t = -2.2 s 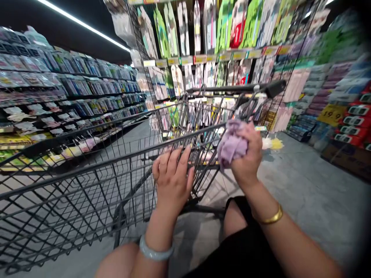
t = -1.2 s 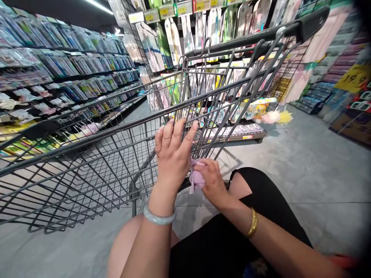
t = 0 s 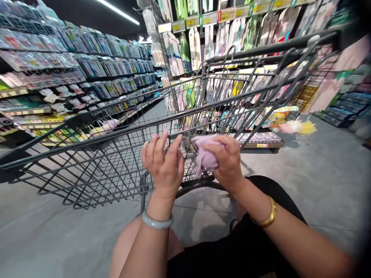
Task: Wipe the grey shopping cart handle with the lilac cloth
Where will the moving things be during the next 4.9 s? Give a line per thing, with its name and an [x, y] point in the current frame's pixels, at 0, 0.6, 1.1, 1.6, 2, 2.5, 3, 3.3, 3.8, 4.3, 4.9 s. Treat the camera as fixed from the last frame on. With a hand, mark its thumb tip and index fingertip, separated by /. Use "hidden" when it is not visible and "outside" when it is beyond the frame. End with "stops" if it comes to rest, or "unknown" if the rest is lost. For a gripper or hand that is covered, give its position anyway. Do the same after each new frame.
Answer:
lilac cloth: [206, 154] [184, 161] [180, 158] [181, 155] [190, 134] [180, 129] [172, 147] [169, 157] [173, 171] [249, 87] [202, 116]
grey wire shopping cart: [162, 135] [162, 134] [160, 133] [163, 131] [165, 132] [165, 132] [160, 134] [162, 133] [162, 133] [167, 139] [172, 140]
left hand: [179, 152]/[182, 138] [168, 153]/[176, 146] [165, 153]/[169, 141] [166, 152]/[171, 141] [166, 151]/[167, 140] [166, 153]/[167, 141] [157, 156]/[158, 145] [189, 181]/[166, 145] [171, 166]/[170, 152] [237, 91]/[246, 71] [203, 118]/[202, 101]
right hand: [208, 159]/[201, 152] [184, 164]/[178, 161] [182, 166]/[176, 164] [182, 157]/[177, 153] [189, 141]/[187, 134] [183, 139]/[179, 132] [174, 151]/[166, 148] [169, 162]/[162, 146] [186, 175]/[158, 137] [243, 98]/[240, 86] [246, 98]/[249, 86]

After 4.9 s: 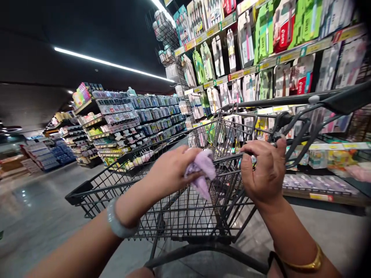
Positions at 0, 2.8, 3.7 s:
lilac cloth: [202, 171] [152, 189] [100, 201]
grey wire shopping cart: [185, 181] [198, 182] [196, 183]
left hand: [203, 174]/[203, 157] [156, 195]/[154, 182] [95, 202]/[96, 190]
right hand: [244, 158]/[243, 149] [186, 185]/[185, 173] [189, 186]/[187, 171]

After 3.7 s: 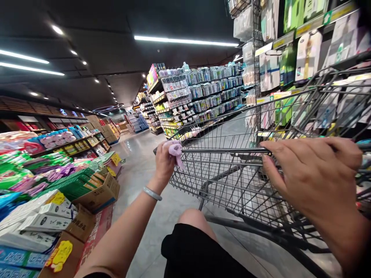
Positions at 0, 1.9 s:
lilac cloth: [176, 152] [203, 174]
left hand: [173, 152]/[173, 144] [207, 176]/[206, 174]
right hand: [264, 159]/[265, 142] [273, 159]/[274, 142]

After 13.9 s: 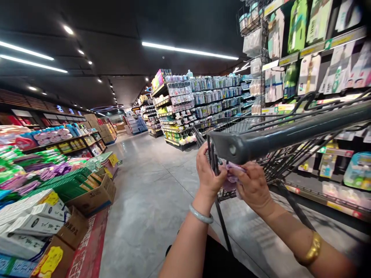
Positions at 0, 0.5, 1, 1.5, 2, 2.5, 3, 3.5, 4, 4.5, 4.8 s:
lilac cloth: [231, 176] [234, 158] [244, 146] [258, 145] [272, 148] [295, 143] [294, 157] [276, 161] [259, 160] [273, 192] [297, 141]
grey wire shopping cart: [243, 151] [247, 151] [238, 147] [231, 143] [228, 143] [240, 143] [237, 146] [231, 144] [226, 145] [224, 142] [232, 142]
left hand: [226, 162]/[209, 144] [204, 156]/[192, 142] [204, 165]/[187, 153] [245, 151]/[246, 134] [250, 154]/[248, 140] [271, 160]/[259, 138] [256, 156]/[247, 139] [236, 152]/[235, 146] [259, 161]/[257, 145] [251, 156]/[245, 142] [265, 161]/[264, 143]
right hand: [239, 172]/[232, 165] [235, 159]/[229, 154] [243, 144]/[239, 139] [254, 141]/[251, 134] [276, 145]/[272, 137] [299, 144]/[296, 133] [298, 153]/[297, 144] [278, 156]/[274, 149] [258, 166]/[255, 163] [262, 165]/[263, 166] [292, 133]/[300, 126]

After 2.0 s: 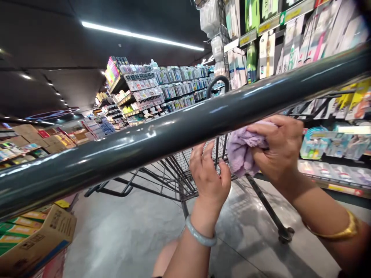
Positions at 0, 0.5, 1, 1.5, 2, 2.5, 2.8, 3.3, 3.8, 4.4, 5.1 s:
lilac cloth: [245, 148] [269, 138] [267, 151] [250, 161] [232, 161] [252, 195] [273, 136] [243, 157] [208, 167] [178, 162] [170, 139]
grey wire shopping cart: [188, 151] [205, 149] [204, 149] [196, 148] [189, 151] [183, 151] [192, 152] [188, 150] [175, 150] [157, 153] [151, 154]
left hand: [220, 161]/[214, 142] [245, 164]/[226, 140] [228, 160]/[213, 141] [204, 158]/[201, 150] [231, 167]/[225, 148] [221, 163]/[211, 146] [238, 170]/[234, 147] [258, 184]/[250, 171] [241, 171]/[225, 143] [167, 163]/[142, 142] [143, 157]/[118, 142]
right hand: [249, 144]/[242, 134] [273, 138]/[269, 124] [270, 146]/[268, 135] [251, 154]/[246, 146] [231, 170]/[228, 166] [236, 164]/[238, 165] [266, 126]/[273, 114] [240, 152]/[242, 138] [207, 180]/[203, 168] [178, 174]/[174, 164] [163, 130]/[162, 130]

